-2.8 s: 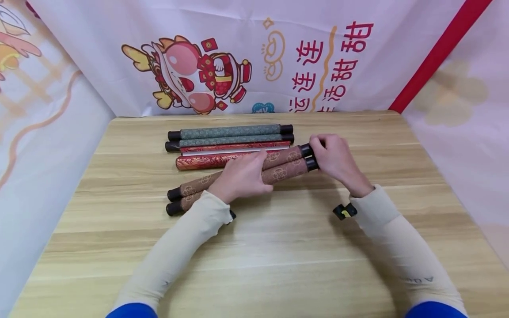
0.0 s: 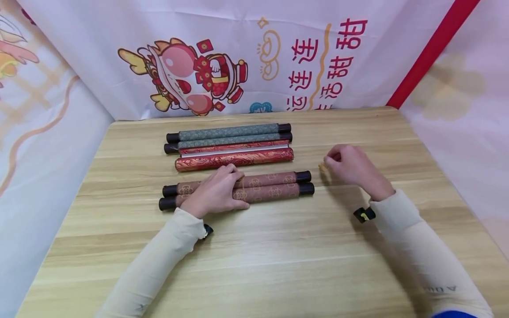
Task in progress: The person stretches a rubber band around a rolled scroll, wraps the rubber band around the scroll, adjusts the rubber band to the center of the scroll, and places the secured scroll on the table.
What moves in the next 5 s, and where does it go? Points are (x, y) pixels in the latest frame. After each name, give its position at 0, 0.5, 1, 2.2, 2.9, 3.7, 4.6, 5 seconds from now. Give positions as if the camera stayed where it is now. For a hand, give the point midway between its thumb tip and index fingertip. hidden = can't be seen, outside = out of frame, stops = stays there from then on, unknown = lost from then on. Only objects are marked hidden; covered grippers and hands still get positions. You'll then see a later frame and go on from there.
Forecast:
yellow rubber band: (322, 166) (325, 166) (325, 167) (319, 157) (319, 159) (336, 149) (300, 164) (287, 165)
left hand: (244, 191) (244, 180) (246, 174) (272, 172) (312, 165) (309, 167) (292, 165) (262, 172)
right hand: (321, 159) (327, 163) (327, 172) (323, 155) (319, 156) (335, 149) (302, 163) (306, 166)

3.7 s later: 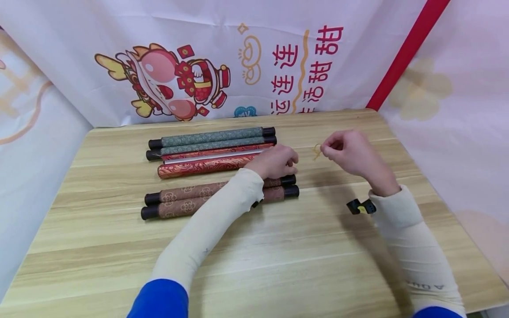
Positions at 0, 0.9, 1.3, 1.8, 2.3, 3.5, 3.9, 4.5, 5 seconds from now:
yellow rubber band: (317, 151) (283, 167) (271, 168) (267, 167) (272, 168) (263, 172) (263, 164) (264, 149) (267, 145)
left hand: (293, 169) (275, 168) (246, 176) (246, 170) (265, 175) (259, 170) (260, 162) (262, 166) (263, 166)
right hand: (317, 151) (285, 166) (289, 168) (282, 168) (272, 172) (258, 181) (254, 166) (256, 145) (260, 139)

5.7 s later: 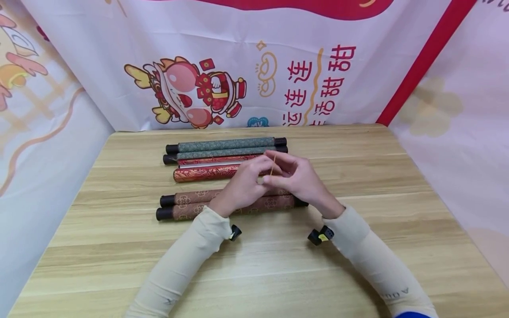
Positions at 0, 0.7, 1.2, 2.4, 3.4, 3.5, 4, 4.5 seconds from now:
red and gold scroll: (231, 168) (231, 168) (232, 168) (232, 171) (236, 169) (237, 170) (240, 176) (242, 180)
yellow rubber band: (273, 166) (301, 178) (302, 179) (295, 178) (292, 169) (291, 169) (285, 172) (282, 176)
left hand: (276, 178) (250, 163) (252, 164) (258, 164) (260, 167) (261, 169) (264, 176) (264, 180)
right hand: (262, 163) (282, 175) (284, 176) (286, 177) (282, 167) (281, 167) (275, 172) (274, 178)

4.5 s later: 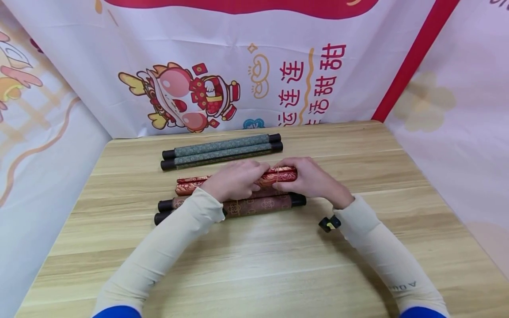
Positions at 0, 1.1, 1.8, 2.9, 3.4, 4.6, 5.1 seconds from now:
red and gold scroll: (237, 181) (234, 172) (224, 169) (221, 170) (220, 175) stops
yellow rubber band: (278, 176) (272, 163) (268, 155) (265, 167) (272, 164) (264, 161) (262, 166)
left hand: (260, 181) (264, 166) (258, 156) (253, 159) (256, 155) (261, 170) (255, 167)
right hand: (270, 179) (274, 164) (268, 174) (266, 196) (284, 189) (267, 180) (260, 194)

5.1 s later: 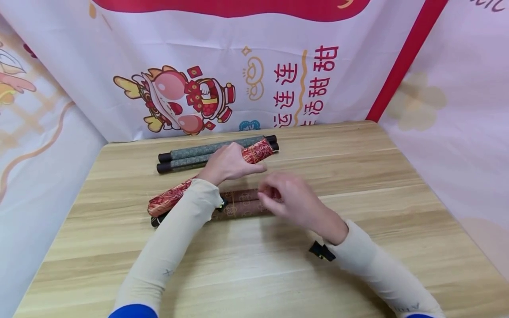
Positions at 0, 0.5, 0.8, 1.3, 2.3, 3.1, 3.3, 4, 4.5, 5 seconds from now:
red and gold scroll: (214, 178) (214, 178) (213, 181) (214, 191) (222, 188) (225, 188) stops
yellow rubber band: (257, 167) (265, 164) (271, 148) (266, 165) (261, 171) (260, 175) hidden hidden hidden (245, 180)
left hand: (251, 168) (251, 160) (251, 158) (255, 179) (266, 176) (265, 177) (270, 173) (269, 175) (263, 177) (252, 181)
right hand: (256, 194) (275, 185) (271, 163) (260, 175) (266, 158) (273, 158) stops

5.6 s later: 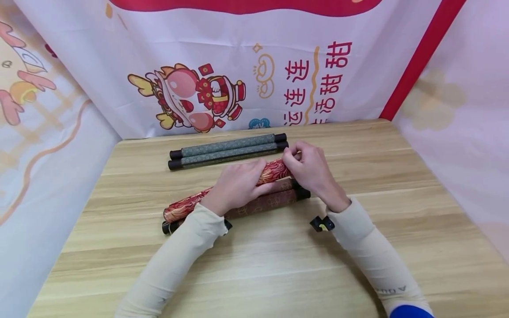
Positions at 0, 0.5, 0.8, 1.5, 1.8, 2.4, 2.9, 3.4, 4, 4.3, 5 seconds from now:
red and gold scroll: (235, 186) (236, 187) (242, 184) (249, 180) (247, 181) (247, 180) (248, 179) (251, 178) (248, 180) (253, 177) (255, 171)
yellow rubber band: hidden hidden hidden hidden hidden hidden hidden hidden hidden (247, 180) (256, 170)
left hand: (266, 177) (273, 175) (266, 177) (278, 175) (276, 173) (278, 173) (277, 173) (265, 177) (269, 176) (255, 181) (257, 173)
right hand: (282, 156) (285, 154) (290, 152) (296, 149) (293, 147) (297, 146) stops

